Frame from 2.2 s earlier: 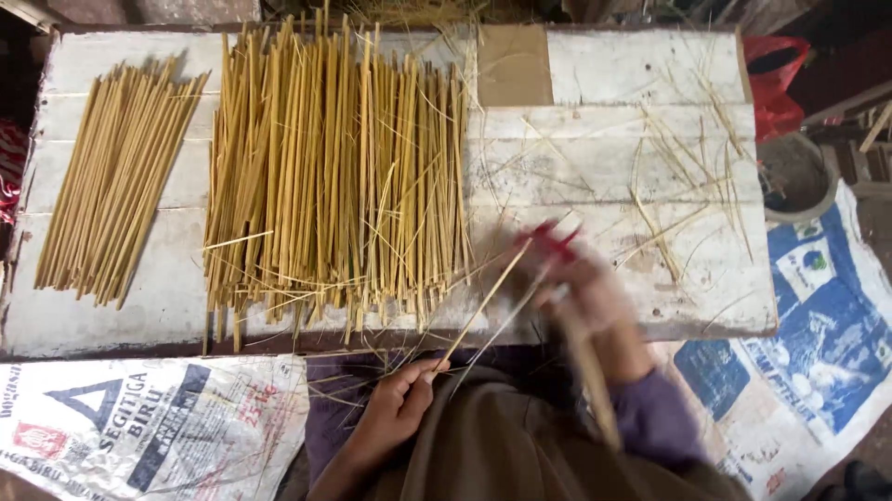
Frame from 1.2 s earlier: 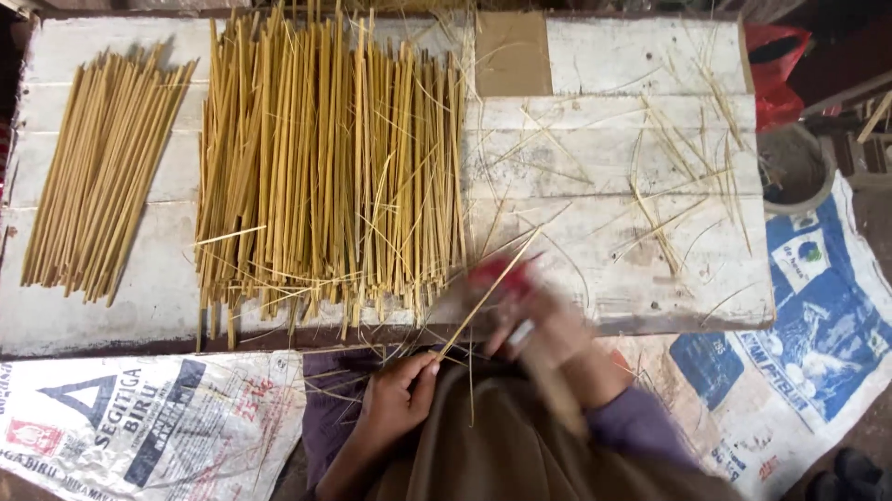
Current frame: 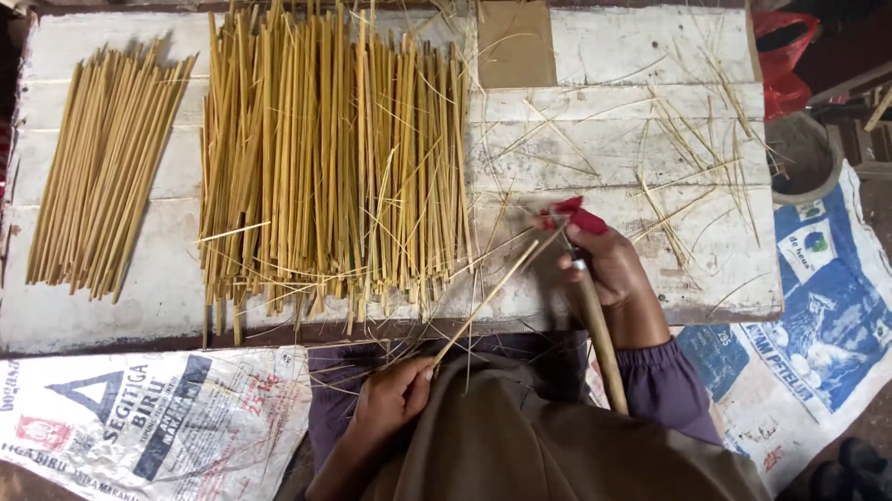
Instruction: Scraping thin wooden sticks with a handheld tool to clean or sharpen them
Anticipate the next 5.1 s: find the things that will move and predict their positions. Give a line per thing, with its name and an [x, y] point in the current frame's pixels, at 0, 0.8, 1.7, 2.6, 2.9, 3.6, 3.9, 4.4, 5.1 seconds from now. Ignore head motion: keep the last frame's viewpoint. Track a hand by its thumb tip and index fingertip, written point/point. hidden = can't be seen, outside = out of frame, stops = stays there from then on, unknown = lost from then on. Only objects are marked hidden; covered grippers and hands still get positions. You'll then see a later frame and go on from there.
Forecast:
wooden-handled knife: [594, 317] [574, 348] [531, 365] [555, 366] [544, 372] [574, 376] [574, 352] [550, 358] [542, 374]
thin bamboo stick: [485, 303] [493, 306] [464, 319] [468, 321] [470, 326] [379, 329] [518, 274] [485, 295] [488, 295]
left hand: [426, 374]/[434, 362] [429, 381]/[447, 364] [441, 348]/[445, 346] [440, 350]/[441, 344] [445, 353]/[447, 348] [399, 312]/[406, 300] [354, 356]/[338, 310] [425, 353]/[428, 342] [430, 359]/[432, 353]
right hand: [570, 228]/[554, 216] [531, 277]/[509, 250] [488, 304]/[474, 291] [516, 292]/[507, 279] [505, 310]/[487, 287] [553, 279]/[515, 273] [546, 274]/[539, 262] [507, 291]/[494, 261] [511, 308]/[502, 297]

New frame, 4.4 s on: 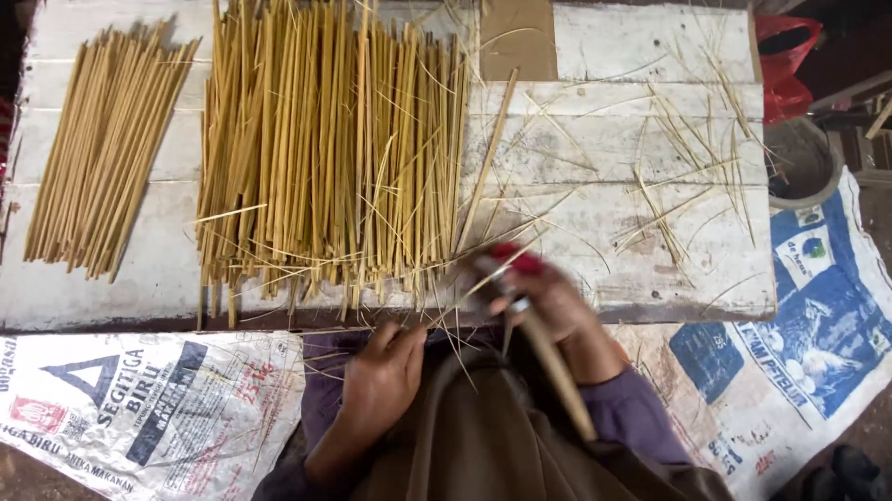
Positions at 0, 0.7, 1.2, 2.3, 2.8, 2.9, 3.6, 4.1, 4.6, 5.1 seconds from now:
wooden-handled knife: [544, 348] [535, 364] [504, 390] [570, 335] [593, 316] [569, 339] [561, 340] [552, 343] [547, 348] [513, 368]
thin bamboo stick: [481, 284] [483, 284] [481, 293] [478, 308] [478, 305] [477, 295] [477, 295] [469, 299] [473, 283] [469, 291]
left hand: [419, 339]/[423, 329] [424, 345]/[427, 340] [423, 356]/[426, 358] [418, 375]/[435, 369] [415, 368]/[417, 363] [419, 362]/[420, 352] [417, 351]/[417, 344] [410, 353]/[411, 347] [414, 340]/[414, 332] [416, 334]/[415, 330]
right hand: [502, 280]/[491, 251] [507, 299]/[498, 287] [452, 343]/[435, 320] [534, 267]/[511, 240] [567, 232]/[546, 209] [537, 269]/[525, 258] [518, 278]/[504, 251] [514, 278]/[505, 247] [517, 284]/[497, 242] [463, 313]/[446, 287]

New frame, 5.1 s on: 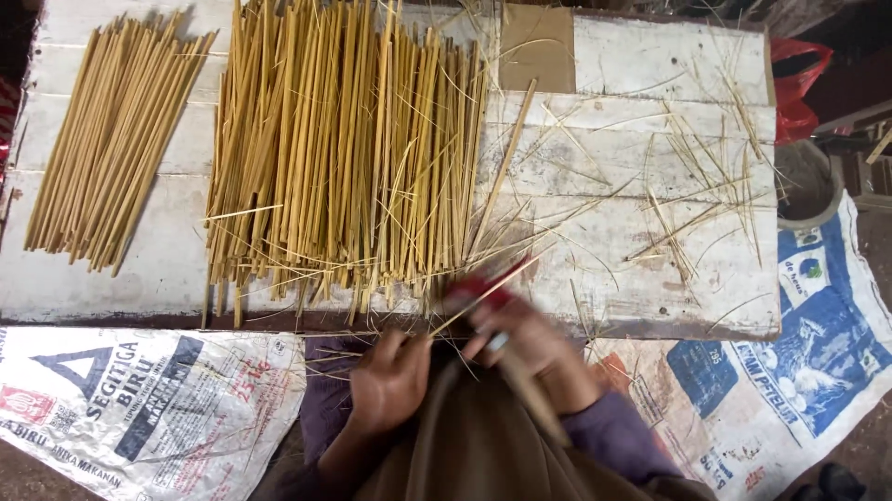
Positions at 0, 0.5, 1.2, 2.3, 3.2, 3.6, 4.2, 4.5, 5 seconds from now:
wooden-handled knife: [521, 379] [507, 389] [507, 395] [575, 368] [514, 382] [574, 348] [521, 375] [576, 344] [547, 372]
thin bamboo stick: [481, 299] [467, 314] [470, 320] [506, 296] [490, 288] [493, 295] [461, 310] [461, 316] [463, 326]
left hand: [426, 340]/[425, 337] [435, 346]/[441, 335] [437, 351]/[441, 345] [440, 359]/[445, 340] [431, 346]/[434, 348] [417, 362]/[421, 355] [419, 357]/[426, 338] [417, 363]/[423, 355] [430, 369]/[439, 367]
right hand: [474, 321]/[456, 294] [457, 336]/[446, 321] [457, 344]/[459, 345] [546, 286]/[531, 261] [469, 321]/[454, 278] [537, 284]/[521, 251] [477, 314]/[466, 283] [548, 263]/[536, 217] [509, 293]/[479, 275]

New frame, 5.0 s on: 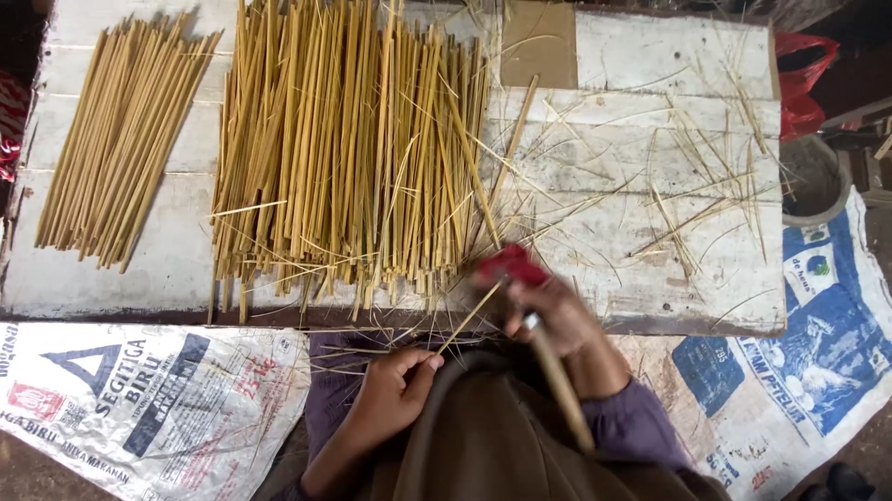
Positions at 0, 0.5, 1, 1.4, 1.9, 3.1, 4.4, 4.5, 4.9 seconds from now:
wooden-handled knife: [551, 365] [527, 359] [410, 233] [483, 314] [615, 359] [612, 352] [596, 330] [625, 314] [599, 332]
thin bamboo stick: [467, 320] [455, 302] [172, 171] [168, 154] [180, 172] stops
thin bamboo stick: [474, 173] [474, 173] [471, 164] [468, 156] [465, 147] [607, 253] [508, 281] [505, 279] [505, 291]
left hand: [434, 363]/[443, 361] [419, 348]/[426, 349] [139, 270]/[147, 276] [118, 245]/[100, 240] [513, 217]/[515, 222] [520, 267]/[523, 249] [441, 357]/[447, 346] [437, 358]/[442, 354] [444, 364]/[452, 364]
right hand: [513, 286]/[482, 268] [475, 287]/[457, 267] [323, 124]/[310, 106] [433, 231]/[414, 224] [619, 271]/[601, 251] [600, 257]/[590, 244] [556, 245]/[540, 216] [612, 218]/[592, 192] [566, 249]/[554, 213]

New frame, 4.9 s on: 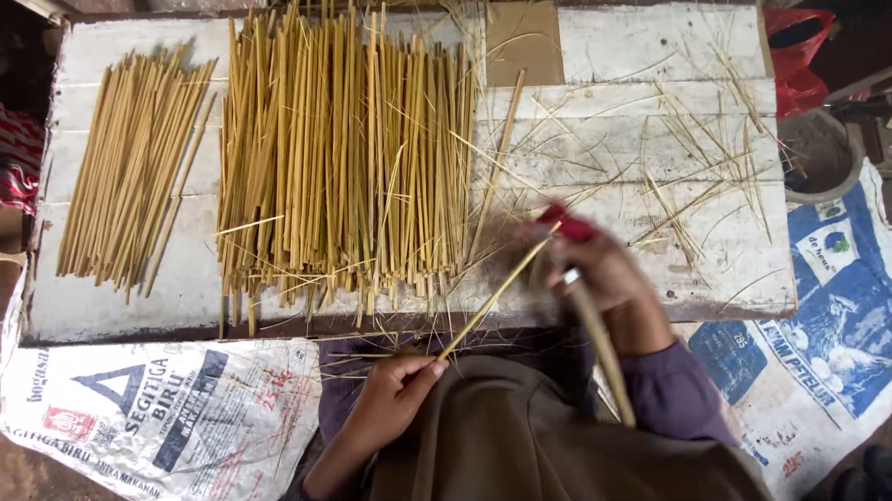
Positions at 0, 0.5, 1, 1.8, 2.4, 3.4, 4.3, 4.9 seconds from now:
wooden-handled knife: [591, 327] [587, 332] [611, 312] [519, 391] [556, 355] [535, 380] [553, 362] [516, 402]
thin bamboo stick: [498, 292] [496, 302] [499, 298] [487, 298] [487, 300] [479, 308] [492, 300] [497, 302]
left hand: [442, 367]/[451, 367] [437, 375]/[451, 378] [430, 369]/[442, 367] [438, 358]/[445, 350] [435, 357]/[439, 350] [428, 370]/[431, 363] stops
right hand: [553, 247]/[539, 212] [550, 253]/[529, 233] [577, 229]/[563, 209] [469, 342]/[446, 310] [510, 291]/[493, 261] [480, 315]/[455, 294] [522, 309]/[501, 261] [475, 345]/[464, 323]

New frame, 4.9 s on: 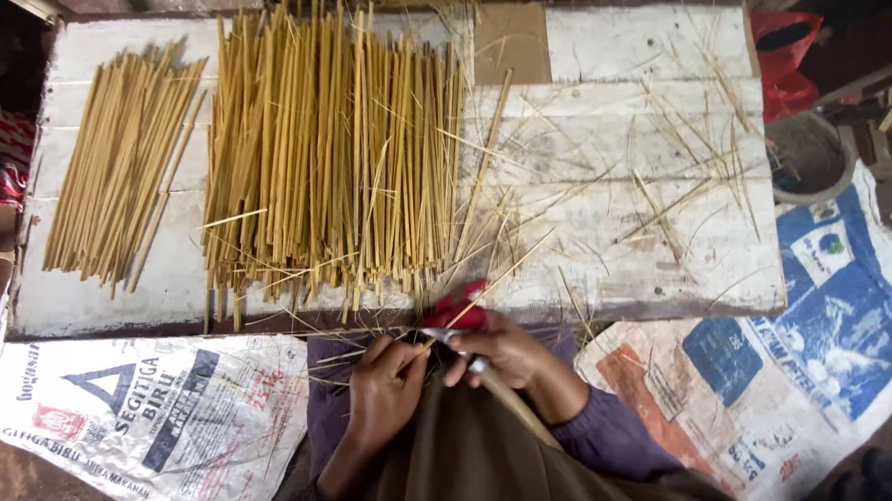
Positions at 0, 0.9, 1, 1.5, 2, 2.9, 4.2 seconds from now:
wooden-handled knife: [505, 392] [534, 361] [537, 363] [532, 366] [500, 383] [502, 368] [501, 356]
thin bamboo stick: [485, 292] [474, 303] [476, 302] [478, 295] [480, 283] [483, 275] [466, 276]
left hand: [421, 354]/[419, 355] [420, 370]/[420, 344] [413, 365]/[421, 352] [423, 351]/[427, 343] [423, 342]/[427, 333] [426, 332]/[423, 321] [433, 315]/[437, 311]
right hand: [463, 335]/[453, 314] [494, 295]/[481, 268] [496, 304]/[483, 269] [485, 308]/[468, 277] [447, 336]/[431, 316] [459, 317]/[443, 289] [451, 311]/[442, 307]

